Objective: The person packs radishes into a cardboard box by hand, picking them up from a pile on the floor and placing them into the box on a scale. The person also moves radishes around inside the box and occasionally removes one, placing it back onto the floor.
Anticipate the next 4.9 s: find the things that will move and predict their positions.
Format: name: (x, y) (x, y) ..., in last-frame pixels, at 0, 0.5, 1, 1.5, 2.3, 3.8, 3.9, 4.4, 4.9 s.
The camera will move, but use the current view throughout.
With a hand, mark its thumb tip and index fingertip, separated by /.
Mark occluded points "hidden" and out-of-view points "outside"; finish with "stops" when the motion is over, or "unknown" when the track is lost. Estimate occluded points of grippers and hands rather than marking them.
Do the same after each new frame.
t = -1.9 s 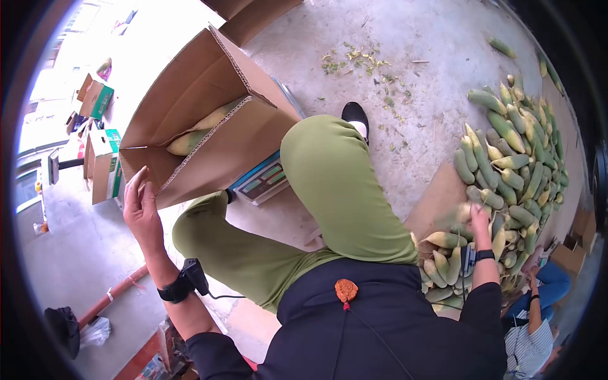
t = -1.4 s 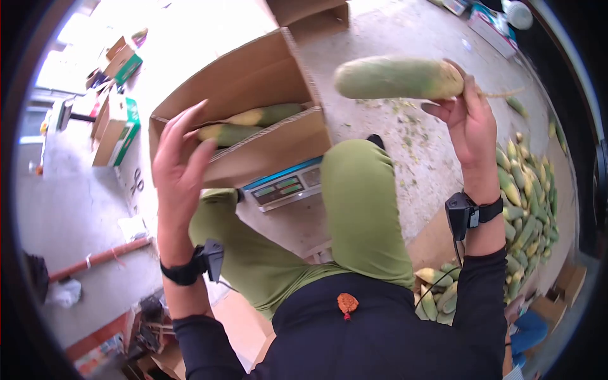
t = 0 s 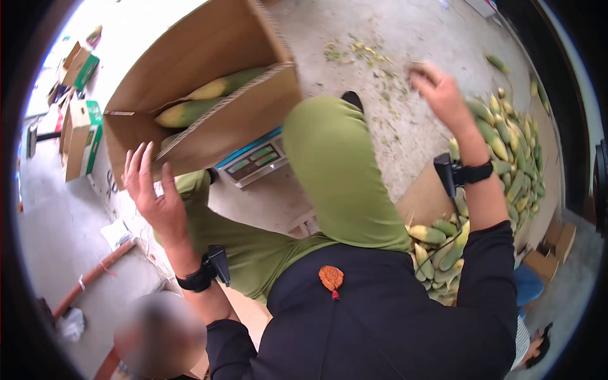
green and yellow radish: hidden (405, 233) (399, 229) (447, 106) (173, 83) hidden hidden hidden hidden
left hand: (165, 165)/(152, 144) (184, 162)/(157, 141) (183, 162)/(154, 139) (187, 143)/(161, 111) (149, 75)/(148, 47) (182, 148)/(170, 132) (181, 148)/(169, 132) (184, 150)/(170, 133) (179, 150)/(168, 129)
right hand: (413, 79)/(408, 72) (402, 228)/(410, 226) (392, 229)/(404, 224) (458, 108)/(461, 94) (190, 90)/(171, 61) (419, 235)/(417, 230) (418, 235)/(416, 230) (418, 240)/(416, 231) (440, 164)/(447, 156)

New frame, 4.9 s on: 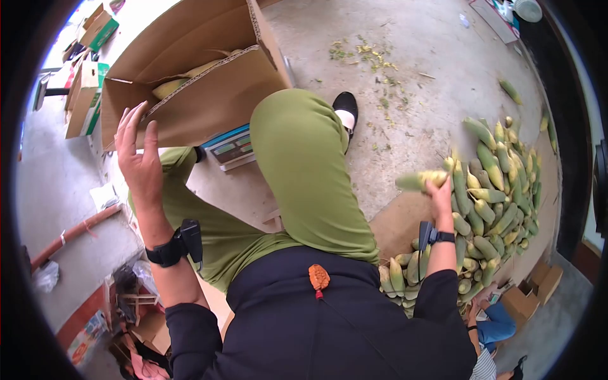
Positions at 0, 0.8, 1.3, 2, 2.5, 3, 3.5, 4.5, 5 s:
green radish with yellow end: (422, 180) (127, 39) (184, 72) (197, 77) (197, 77) (197, 77) (197, 77) (197, 77) hidden
plump green radish: hidden hidden hidden hidden (431, 247) (429, 243) (416, 231) (135, 39) (183, 82)
right hand: (427, 180)/(436, 173) (152, 45)/(136, 17) outside (405, 192)/(407, 187) (410, 275)/(416, 263) (424, 258)/(437, 255) (407, 239)/(412, 236) (158, 34)/outside (180, 27)/(173, 9)

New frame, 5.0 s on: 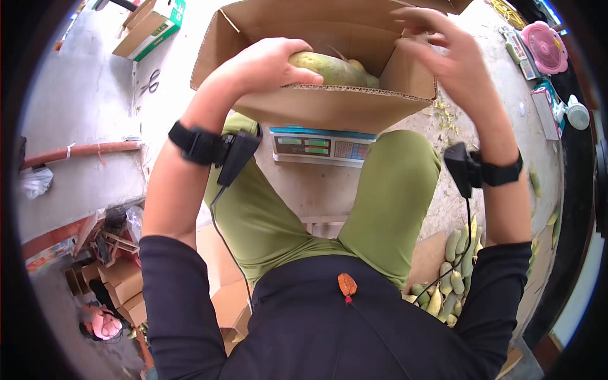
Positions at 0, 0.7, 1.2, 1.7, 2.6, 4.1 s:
plump green radish: (328, 70) hidden hidden hidden hidden (336, 84)
left hand: (311, 76)/(307, 53) (322, 59)/(330, 40) (230, 101)/(229, 88) (256, 106)/(256, 92) (277, 107)/(282, 92) (245, 101)/(247, 85)
right hand: (406, 42)/(402, 18) (434, 214)/(433, 208) (415, 269)/(414, 267) (419, 302)/(421, 304) (419, 313)/(433, 307) (528, 109)/(541, 87)

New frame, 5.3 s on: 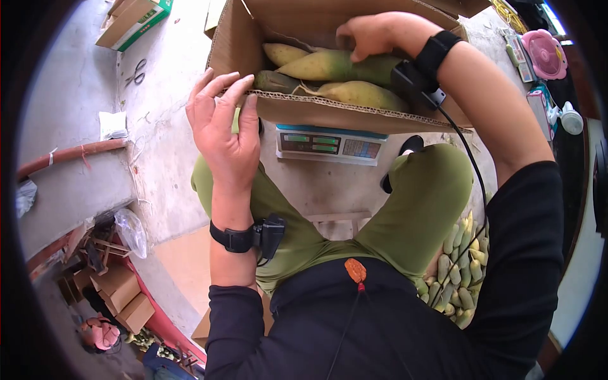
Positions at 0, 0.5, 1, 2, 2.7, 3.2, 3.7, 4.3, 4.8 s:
brown cardboard box of radishes: (337, 66) (337, 66) (337, 66) (337, 66) (337, 66) (337, 66) (337, 66) (337, 66) (341, 55)
left hand: (250, 95)/(251, 77) (247, 97)/(243, 79) (258, 92)/(256, 75) (254, 95)/(248, 79) (256, 94)/(251, 79) (253, 96)/(247, 80) (172, 142)/(160, 129) (207, 224)/(207, 217) (195, 41)/(187, 51)
right hand: (357, 63)/(343, 45) (499, 39)/(489, 28) (494, 72)/(480, 73) (479, 67)/(469, 70) (479, 65)/(470, 67) (477, 63)/(468, 64) (477, 57)/(465, 61) (474, 58)/(469, 56) (456, 65)/(471, 89)

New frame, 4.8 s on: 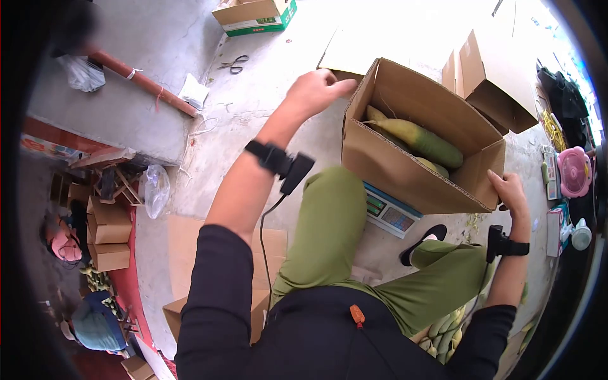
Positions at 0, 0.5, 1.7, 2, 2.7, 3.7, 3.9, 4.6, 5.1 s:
brown cardboard box of radishes: (421, 141) (413, 134) (212, 279) (216, 282) (235, 264) stops
empty brown cardboard box: (350, 49) (350, 49) (350, 49) (350, 49) (350, 49) (376, 56) (372, 48) (401, 83) (437, 151)
plump green radish: (432, 167) (421, 162) (230, 288) (224, 288) (217, 280) hidden hidden hidden hidden
large green and yellow radish: (421, 141) (416, 137) (220, 262) (218, 266) (212, 260) hidden hidden hidden hidden
left hand: (352, 86)/(334, 85) (342, 101)/(334, 98) (163, 275)/(157, 274) (167, 279)/(162, 278) (173, 160)/(174, 158) (368, 81)/(370, 78) (362, 47)/(363, 45) (422, 25)/(416, 23) (471, 117)/(464, 116)
right hand: (490, 170)/(495, 189) (490, 167)/(493, 180) (254, 290)/(260, 293) (238, 245)/(247, 247) (424, 156)/(420, 169) (439, 165)/(440, 165) (442, 166)/(443, 166) (494, 160)/(492, 157) (511, 182)/(507, 173)

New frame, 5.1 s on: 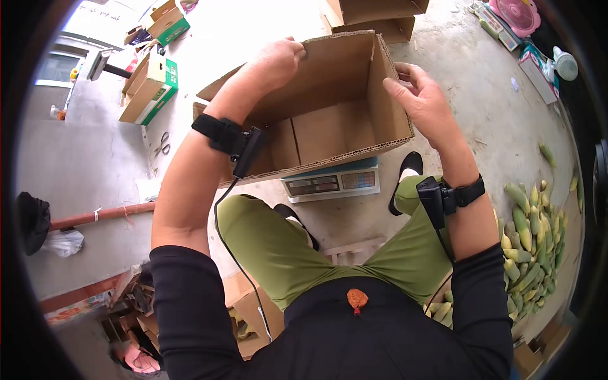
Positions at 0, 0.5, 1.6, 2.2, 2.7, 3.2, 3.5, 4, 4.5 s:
short pale green radish: hidden hidden hidden hidden (480, 276) (480, 276) (480, 276) (480, 271) (500, 220)
left hand: (301, 52)/(298, 57) (311, 57)/(312, 51) (280, 158)/(283, 146) (287, 158)/(285, 148) (287, 160)/(287, 144) (289, 161)/(290, 147) (289, 159)/(290, 145) (292, 162)/(295, 144) (294, 151)/(299, 126)
right hand: (391, 76)/(392, 67) (388, 94)/(392, 71) (387, 89)/(399, 65) (492, 121)/(489, 106) (455, 258)/(455, 258) (462, 276)/(462, 276) (481, 275)/(482, 274) (484, 270)/(485, 270) (516, 234)/(513, 228)

